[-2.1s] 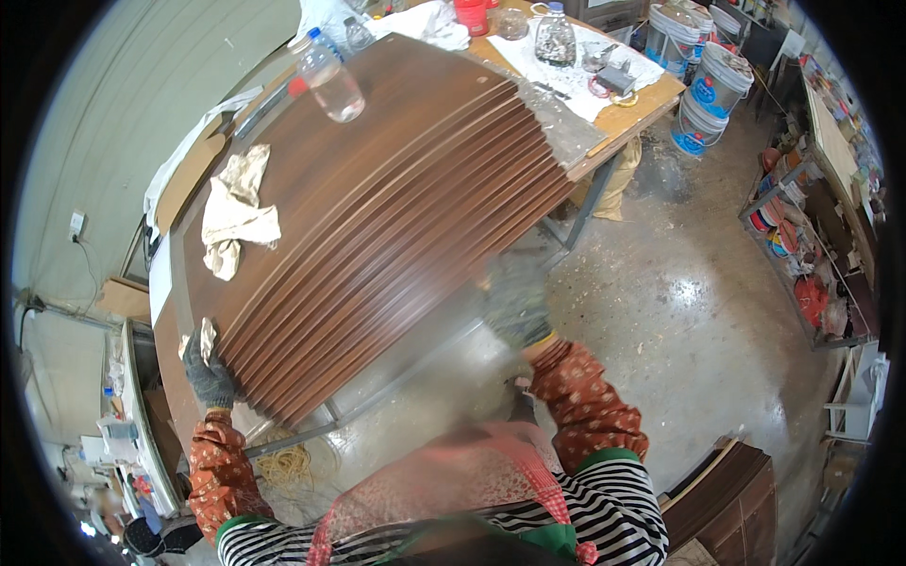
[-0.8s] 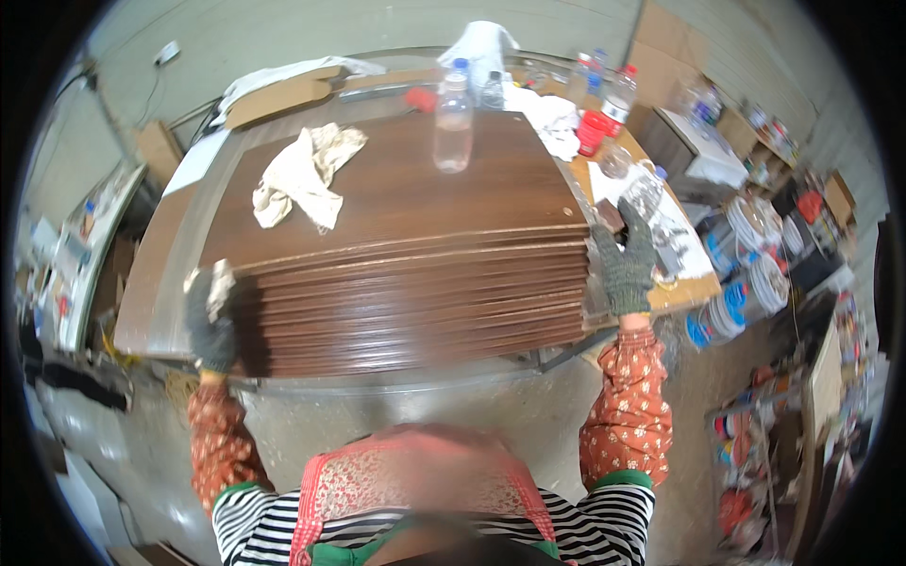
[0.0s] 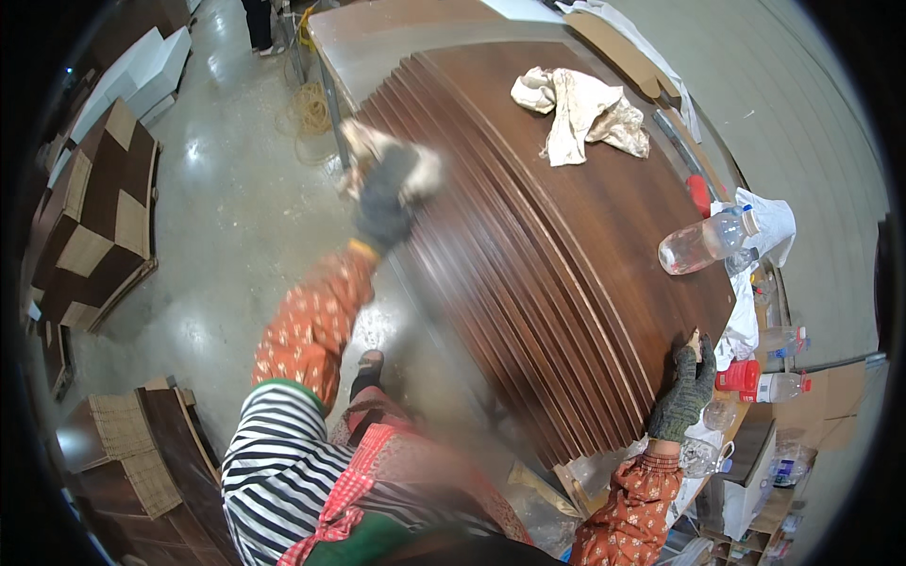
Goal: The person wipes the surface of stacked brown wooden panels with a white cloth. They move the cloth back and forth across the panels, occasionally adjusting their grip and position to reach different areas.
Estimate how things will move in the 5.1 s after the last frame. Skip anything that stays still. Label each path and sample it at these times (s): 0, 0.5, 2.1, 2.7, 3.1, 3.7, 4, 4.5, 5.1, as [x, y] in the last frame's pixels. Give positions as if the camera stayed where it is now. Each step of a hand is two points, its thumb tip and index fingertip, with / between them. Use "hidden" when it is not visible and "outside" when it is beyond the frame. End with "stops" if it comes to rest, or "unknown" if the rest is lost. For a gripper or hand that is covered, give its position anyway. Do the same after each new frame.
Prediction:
stained white wiping cloth: [389, 160] [442, 291] [423, 219] [335, 129] [359, 169] [380, 192] [354, 132] [365, 146] [361, 145]
left hand: [423, 193]/[425, 161] [459, 314]/[464, 283] [389, 232]/[410, 212] [344, 117]/[352, 120] [400, 168]/[391, 142] [396, 185]/[402, 176] [374, 138]/[369, 116] [374, 159]/[358, 141] [364, 150]/[359, 143]
right hand: [687, 349]/[700, 337] [693, 350]/[703, 335] [718, 370]/[725, 357] [713, 371]/[727, 357] [725, 374]/[732, 357] [694, 373]/[710, 352] [722, 377]/[730, 360] [697, 370]/[713, 353] [722, 381]/[727, 367]

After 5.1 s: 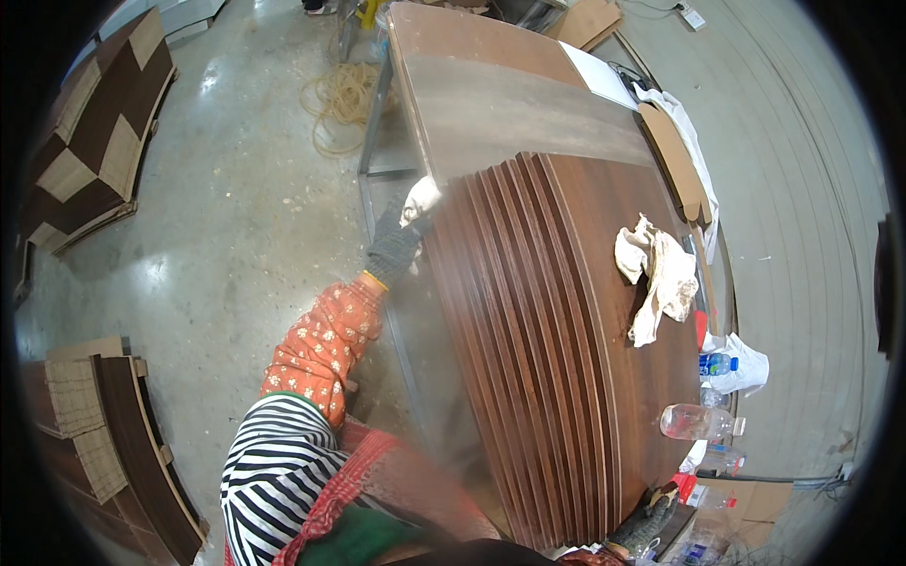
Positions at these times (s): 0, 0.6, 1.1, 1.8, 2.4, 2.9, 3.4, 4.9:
stained white wiping cloth: [419, 205] [437, 283] [411, 266] [438, 223] [433, 205] [458, 391] [458, 388] [498, 554]
left hand: [424, 215]/[416, 198] [465, 309]/[470, 279] [447, 308]/[456, 268] [438, 240]/[436, 197] [434, 220]/[429, 182] [478, 419]/[481, 394] [475, 403]/[471, 380] [497, 550]/[510, 533]
right hand: [668, 502]/[674, 488] [664, 500]/[675, 488] [661, 498]/[672, 488] [664, 500]/[675, 491] [664, 501]/[675, 490] [666, 498]/[673, 483] [661, 493]/[668, 468] [646, 474]/[660, 463]

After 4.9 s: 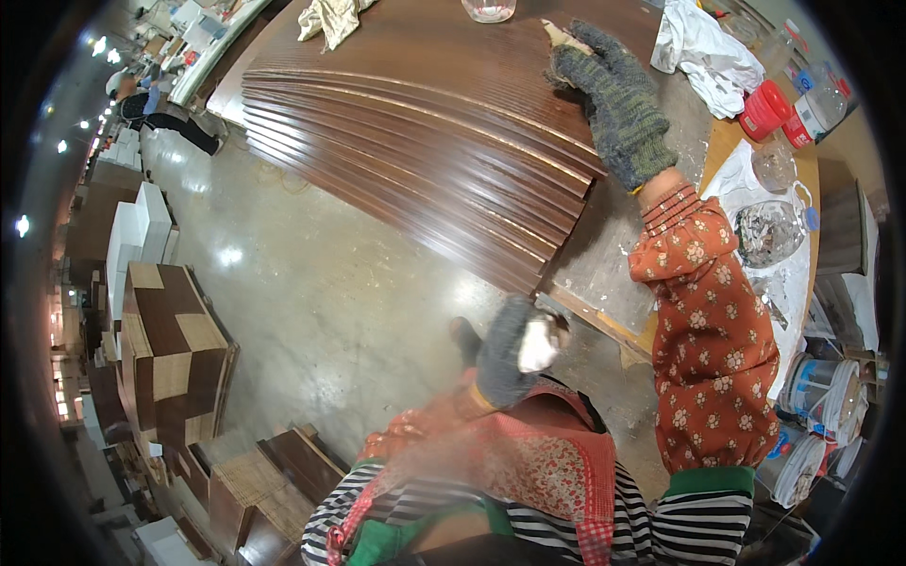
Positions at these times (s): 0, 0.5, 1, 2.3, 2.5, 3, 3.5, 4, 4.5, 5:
stained white wiping cloth: [539, 341] [519, 321] [401, 207] [429, 238] [391, 212] [430, 285] [447, 230] [457, 151] outside outside
small brown sanding pad: hidden hidden hidden hidden hidden [707, 176] [716, 229] stops
left hand: [540, 338]/[525, 298] [518, 322]/[510, 289] [349, 201]/[336, 180] [444, 240]/[422, 210] [417, 222]/[391, 192] [439, 305]/[437, 262] [466, 269]/[481, 241] [316, 237]/[337, 208] [278, 71]/[289, 55] [402, 23]/outside
right hand: [567, 70]/[552, 41] [547, 57]/[569, 30] [550, 56]/[568, 32] [565, 64]/[574, 39] [568, 60]/[575, 38] [686, 184]/[709, 164] [447, 305]/[447, 245] [429, 188]/[462, 131] outside outside

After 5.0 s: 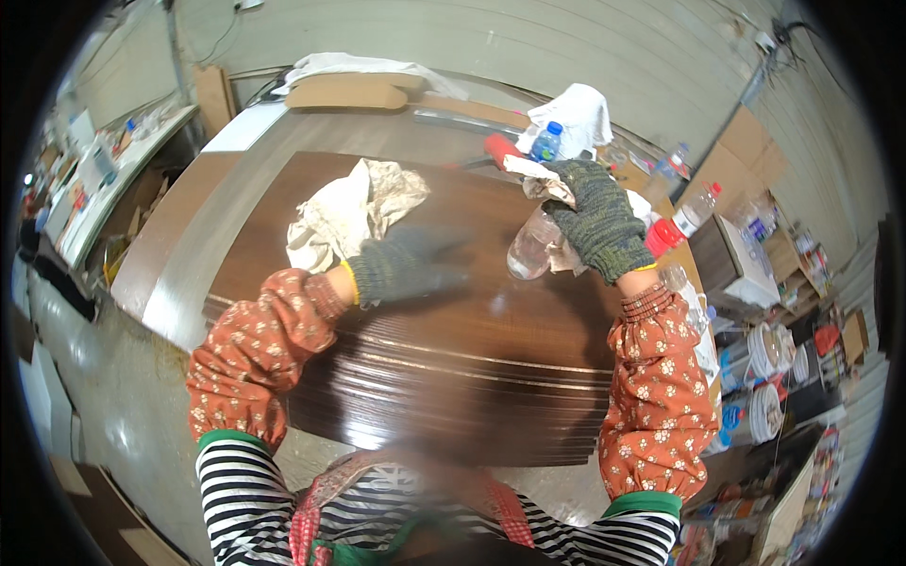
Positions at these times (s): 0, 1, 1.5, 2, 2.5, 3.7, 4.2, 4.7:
stained white wiping cloth: [545, 191] [546, 366] [538, 353] [603, 476] [606, 442] [594, 443] [588, 452] [560, 453]
clear plastic bottle with white cap: [537, 241] [449, 256] [490, 307] [504, 229] [508, 235] stops
left hand: [460, 284]/[459, 236] [482, 334]/[523, 306] [468, 287]/[518, 270] [513, 242]/[522, 213] [465, 300]/[475, 272] [481, 337]/[498, 329] [480, 335]/[499, 327] [479, 332]/[496, 322]
right hand: [553, 208]/[548, 168] [537, 355]/[559, 342] [538, 341]/[562, 328] [606, 463]/[621, 457] [589, 436]/[607, 449] [581, 442]/[599, 442] [571, 439]/[582, 440] [535, 440]/[545, 441]

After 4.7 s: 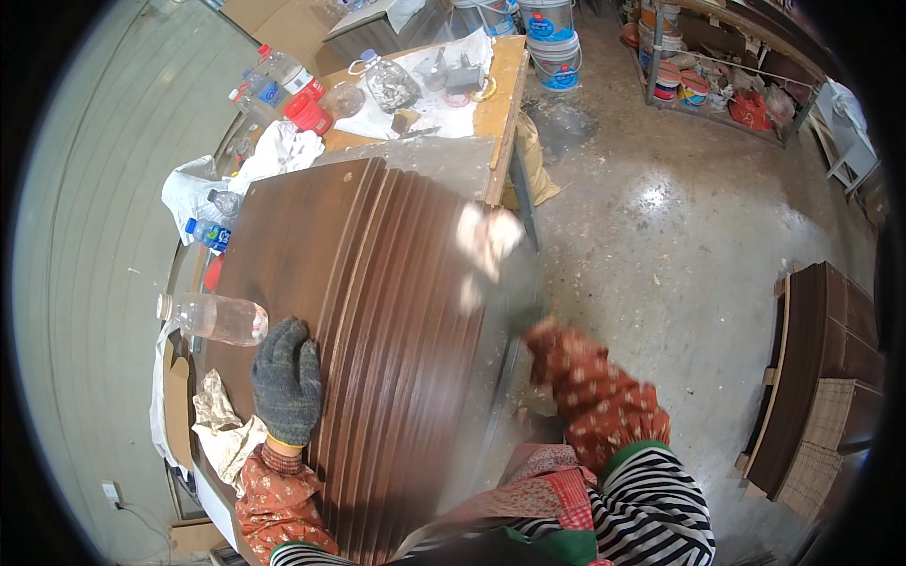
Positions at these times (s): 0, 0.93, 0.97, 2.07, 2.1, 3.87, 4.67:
stained white wiping cloth: [486, 243] [489, 312] [495, 295] [390, 472] [390, 468] [458, 236] [461, 307]
left hand: [307, 348]/[298, 330] [306, 347]/[298, 329] [306, 347]/[298, 330] [316, 333]/[307, 319] [316, 332]/[307, 319] [337, 340]/[324, 328] [334, 342]/[321, 331]
right hand: [462, 277]/[468, 263] [474, 310]/[477, 288] [475, 302]/[480, 278] [383, 475]/[382, 455] [385, 476]/[382, 458] [444, 262]/[447, 235] [456, 309]/[448, 273]

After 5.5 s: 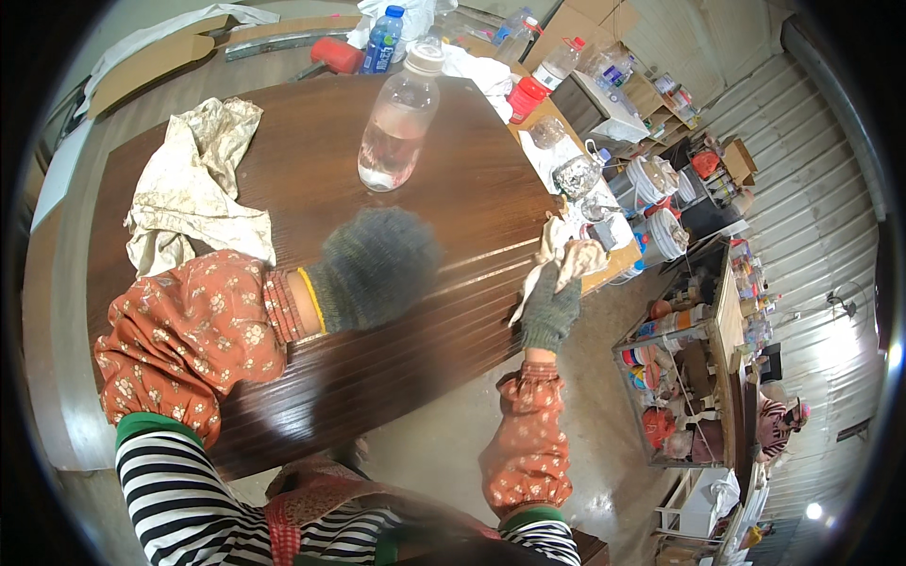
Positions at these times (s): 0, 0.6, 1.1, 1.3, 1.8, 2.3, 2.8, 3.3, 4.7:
stained white wiping cloth: [562, 258] [550, 262] [576, 256] [480, 301] [558, 231] [582, 235] [584, 289] [538, 272] [408, 308]
clear plastic bottle with white cap: [399, 122] [399, 122] [399, 122] [399, 122] [399, 122] [399, 122] [384, 122] [493, 199] [375, 138]
left hand: [419, 277]/[418, 255] [411, 278]/[420, 252] [410, 275]/[425, 252] [418, 263]/[436, 243] [421, 242]/[439, 225] [417, 252]/[440, 230] [398, 155]/[351, 84] [474, 228]/[478, 164] [398, 178]/[385, 129]
right hand: [540, 269]/[567, 264] [543, 258]/[559, 250] [564, 258]/[570, 269] [458, 299]/[490, 281] [532, 243]/[551, 227] [571, 248]/[579, 248] [591, 296]/[588, 280] [554, 287]/[542, 265] [443, 258]/[453, 257]

